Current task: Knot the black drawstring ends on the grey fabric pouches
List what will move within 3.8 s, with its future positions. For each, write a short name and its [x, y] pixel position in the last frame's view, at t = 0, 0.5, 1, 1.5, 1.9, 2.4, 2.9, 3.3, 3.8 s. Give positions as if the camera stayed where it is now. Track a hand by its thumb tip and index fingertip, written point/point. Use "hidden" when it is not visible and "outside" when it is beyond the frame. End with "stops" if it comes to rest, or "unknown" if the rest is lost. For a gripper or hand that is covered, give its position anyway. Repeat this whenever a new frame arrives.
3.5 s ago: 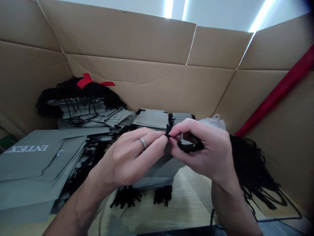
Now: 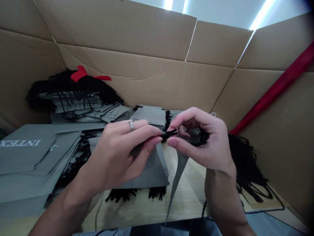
grey INTEX drawstring pouch: [150, 170] [149, 168] [140, 185] [140, 180] [153, 162] [154, 171] [157, 168] [147, 183] [156, 198]
grey INTEX drawstring pouch: [177, 176] [180, 176] [179, 173] [176, 165] [171, 171] [172, 173] [177, 180] [179, 176] [198, 192]
left hand: [157, 139]/[161, 142] [158, 137]/[162, 134] [159, 141]/[165, 139] [160, 140]/[162, 136] [153, 136]/[157, 143] [155, 136]/[161, 136] [153, 141]/[159, 144] [158, 139]/[163, 144] [156, 152]/[144, 169]
right hand: [162, 146]/[171, 131] [163, 137]/[167, 136] [162, 140]/[168, 139] [162, 140]/[168, 136] [158, 142]/[163, 137] [160, 142]/[164, 141] [161, 146]/[164, 146] [163, 143]/[167, 145] [162, 184]/[170, 157]

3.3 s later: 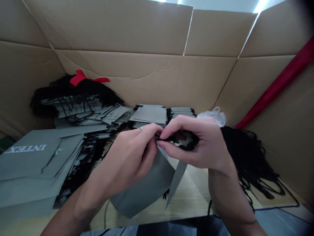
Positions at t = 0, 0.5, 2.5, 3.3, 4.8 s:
grey INTEX drawstring pouch: [145, 185] [152, 202] [159, 162] [165, 180] [158, 185]
grey INTEX drawstring pouch: [177, 177] [195, 195] [191, 167] [187, 152] [172, 152]
left hand: [155, 139]/[161, 144] [152, 153]/[140, 171] [154, 143]/[150, 124] [164, 131]/[165, 126] [166, 123]/[162, 122]
right hand: [161, 143]/[164, 144] [156, 187]/[166, 158] [164, 130]/[167, 133] [166, 127]/[165, 126] [161, 128]/[161, 129]

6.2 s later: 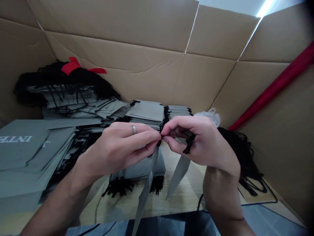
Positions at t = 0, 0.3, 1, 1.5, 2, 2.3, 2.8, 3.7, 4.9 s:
grey INTEX drawstring pouch: [147, 187] [149, 192] [147, 189] [144, 193] [102, 204] [153, 188] [144, 157] [143, 173] [139, 172]
grey INTEX drawstring pouch: [179, 172] [173, 171] [172, 168] [173, 170] [174, 168] [174, 153] [176, 163] [175, 176] [173, 165]
left hand: [155, 140]/[158, 142] [154, 137]/[157, 141] [155, 142]/[156, 146] [157, 142]/[158, 146] [167, 144]/[159, 138] [166, 137]/[163, 141] [154, 129]/[161, 126] [153, 136]/[156, 144] [152, 137]/[149, 147]
right hand: [168, 138]/[163, 139] [169, 138]/[163, 138] [171, 139]/[166, 142] [169, 137]/[167, 138] [167, 135]/[169, 135] [168, 133]/[171, 129] [163, 127]/[165, 125] [156, 143]/[166, 138] [163, 128]/[168, 136]

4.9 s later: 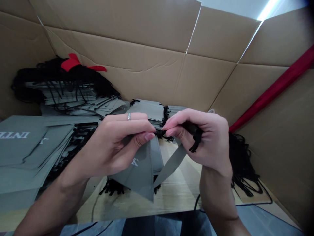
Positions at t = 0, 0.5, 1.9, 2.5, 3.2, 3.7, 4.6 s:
grey INTEX drawstring pouch: [137, 170] [141, 170] [149, 177] [144, 198] [127, 201] [156, 207] [137, 198]
grey INTEX drawstring pouch: [172, 164] [170, 171] [176, 168] [180, 181] [166, 171] [190, 186] [177, 182]
left hand: [151, 136]/[149, 146] [153, 135]/[151, 147] [152, 135]/[156, 138] [144, 137]/[149, 158] [143, 138]/[141, 158] unknown
right hand: [163, 127]/[167, 135] [149, 152]/[160, 140] [154, 137]/[157, 138] [152, 150]/[158, 138] [146, 150]/[155, 143] [159, 167]/[161, 142] [173, 119]/[173, 123]

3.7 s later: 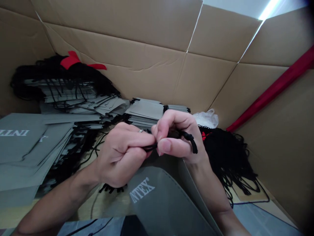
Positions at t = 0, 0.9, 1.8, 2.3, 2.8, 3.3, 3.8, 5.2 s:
grey INTEX drawstring pouch: [155, 203] [137, 195] [143, 190] [141, 187] [141, 170] [151, 151] [152, 128] [147, 158]
grey INTEX drawstring pouch: [189, 184] [175, 180] [181, 178] [183, 170] [179, 163] [188, 148] [183, 159] [193, 169]
right hand: [159, 165]/[160, 141] [172, 118]/[173, 122] [172, 114]/[172, 117] [161, 132]/[165, 120] [163, 125]/[163, 120] [178, 108]/[180, 111] [174, 134]/[164, 135] [166, 146]/[168, 140]

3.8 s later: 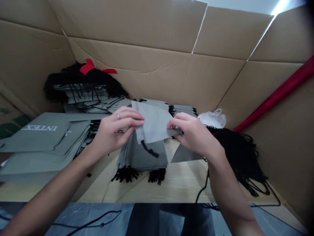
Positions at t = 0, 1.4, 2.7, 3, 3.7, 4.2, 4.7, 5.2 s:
grey INTEX drawstring pouch: [155, 123] [152, 152] [148, 149] [147, 150] [144, 150] [149, 154] stops
grey INTEX drawstring pouch: [185, 155] [197, 167] [184, 178] [184, 177] [184, 173] [202, 146] [204, 142] [201, 132]
grey INTEX drawstring pouch: [184, 109] [184, 109] [184, 109] [184, 109] [184, 109] [184, 109] [190, 119] [192, 107]
left hand: [135, 126]/[143, 129] [136, 160]/[141, 141] [136, 143]/[134, 131] [132, 144]/[133, 133] [132, 145]/[131, 133] [148, 127]/[149, 123] [168, 112]/[172, 117] [164, 113]/[166, 112]
right hand: [177, 132]/[168, 132] [171, 144]/[173, 139] [157, 152]/[161, 149] [158, 149]/[161, 145] [155, 148]/[157, 145] [179, 129]/[182, 125] [181, 130]/[184, 126] [196, 102]/[197, 104]

